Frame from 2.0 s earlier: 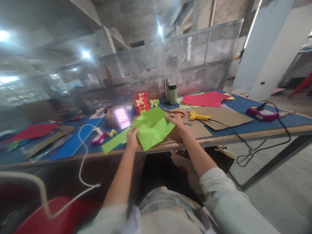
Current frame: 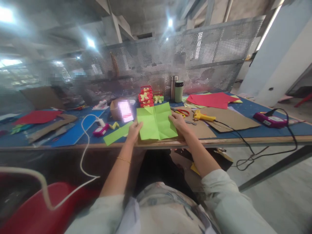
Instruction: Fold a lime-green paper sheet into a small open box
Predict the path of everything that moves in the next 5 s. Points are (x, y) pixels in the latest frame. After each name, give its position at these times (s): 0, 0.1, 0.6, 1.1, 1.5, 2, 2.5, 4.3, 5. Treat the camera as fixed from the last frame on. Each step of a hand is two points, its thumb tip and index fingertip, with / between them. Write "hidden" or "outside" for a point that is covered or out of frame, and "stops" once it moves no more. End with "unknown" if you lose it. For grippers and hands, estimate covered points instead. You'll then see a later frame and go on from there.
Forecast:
lime-green creased paper sheet: (156, 122) (156, 121) (156, 120) (156, 121) (156, 124) (155, 124) (157, 133) (161, 129) (161, 131)
left hand: (144, 122)/(143, 124) (146, 124)/(144, 125) (144, 124)/(142, 125) (144, 124)/(143, 122) (142, 123)/(142, 123) (141, 122)/(140, 123) (146, 125)/(146, 126) (150, 127)/(141, 119) (151, 130)/(145, 118)

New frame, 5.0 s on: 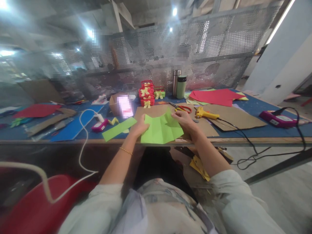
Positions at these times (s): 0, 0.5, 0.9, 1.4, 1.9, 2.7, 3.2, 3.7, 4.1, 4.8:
lime-green creased paper sheet: (161, 128) (163, 129) (164, 130) (163, 130) (161, 132) stops
left hand: (151, 126)/(145, 114) (153, 123)/(148, 110) (154, 112)/(151, 112) (163, 129)/(166, 130) (163, 130)/(167, 131) (164, 128)/(167, 125) (163, 130)/(164, 128) (166, 137)/(166, 132) (144, 132)/(149, 127) (150, 128)/(144, 116)
right hand: (169, 115)/(174, 119) (171, 118)/(175, 121) (171, 119)/(174, 121) (170, 119)/(173, 121) (167, 117)/(170, 122) (167, 133)/(162, 129) (170, 135)/(168, 132) (166, 125)/(165, 128) (160, 125)/(157, 127) (163, 126)/(162, 129)

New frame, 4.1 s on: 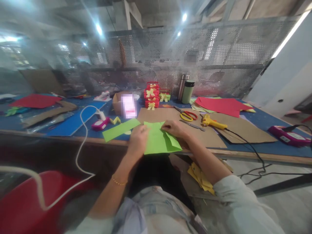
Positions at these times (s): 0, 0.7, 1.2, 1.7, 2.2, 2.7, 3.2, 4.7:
left hand: (147, 135)/(152, 130) (153, 131)/(148, 118) (152, 130)/(146, 118) (149, 133)/(148, 121) (151, 125)/(151, 120) (153, 145)/(147, 131) (141, 133)/(142, 128) (142, 115)/(144, 114)
right hand: (163, 129)/(160, 130) (167, 130)/(165, 133) (164, 133)/(163, 133) (163, 135)/(155, 135) stops

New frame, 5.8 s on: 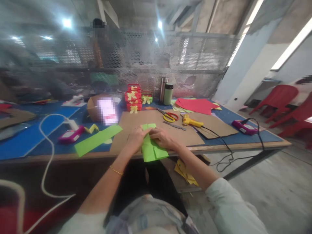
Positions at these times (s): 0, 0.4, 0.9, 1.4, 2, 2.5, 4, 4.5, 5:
yellow hot glue gun: (191, 122) (191, 122) (191, 122) (190, 121) (187, 113) (146, 119) (154, 122) stops
left hand: (145, 133)/(151, 129) (141, 132)/(144, 132) (141, 133)/(145, 132) (140, 132)/(144, 132) (141, 134)/(145, 132) (143, 133)/(147, 133) (141, 133)/(144, 131) stops
right hand: (154, 138)/(150, 143) (155, 137)/(147, 140) (182, 124)/(175, 122) (192, 124)/(191, 122) (187, 117)/(187, 115) (151, 121)/(150, 121) (156, 123)/(160, 130) stops

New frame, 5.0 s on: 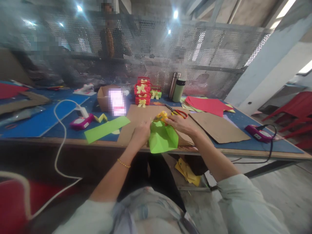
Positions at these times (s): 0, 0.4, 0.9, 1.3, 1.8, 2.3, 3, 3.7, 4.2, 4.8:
yellow hot glue gun: (163, 117) (162, 116) (164, 117) (164, 118) (167, 115) (167, 116) (167, 116) (179, 112) (210, 111) (209, 123)
right hand: (164, 119)/(167, 126) (163, 118)/(167, 125) (164, 119)/(168, 126) (165, 120)/(168, 127) (168, 117)/(172, 125) (168, 118)/(172, 126) (168, 118)/(172, 125) (179, 115)/(178, 123) (209, 113)/(204, 121) (209, 125)/(212, 124)

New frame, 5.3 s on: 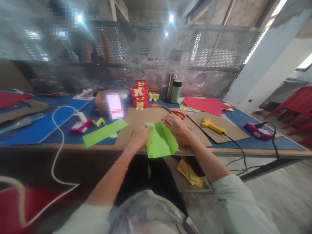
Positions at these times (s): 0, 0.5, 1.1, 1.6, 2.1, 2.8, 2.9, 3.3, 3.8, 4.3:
left hand: (148, 130)/(151, 128) (149, 130)/(153, 130) (149, 130)/(152, 131) (149, 128)/(149, 129) (150, 130)/(151, 127) (149, 127)/(149, 120) (147, 127)/(147, 122) (150, 128)/(150, 130) (151, 128)/(153, 127) (151, 129)/(153, 128)
right hand: (164, 122)/(160, 124) (158, 128)/(157, 131) (155, 131)/(159, 131) (155, 131)/(157, 130) (155, 131)/(155, 129) (154, 130)/(155, 127) (154, 130)/(155, 128) (160, 124)/(161, 129) (160, 130)/(157, 131) (158, 126)/(153, 125)

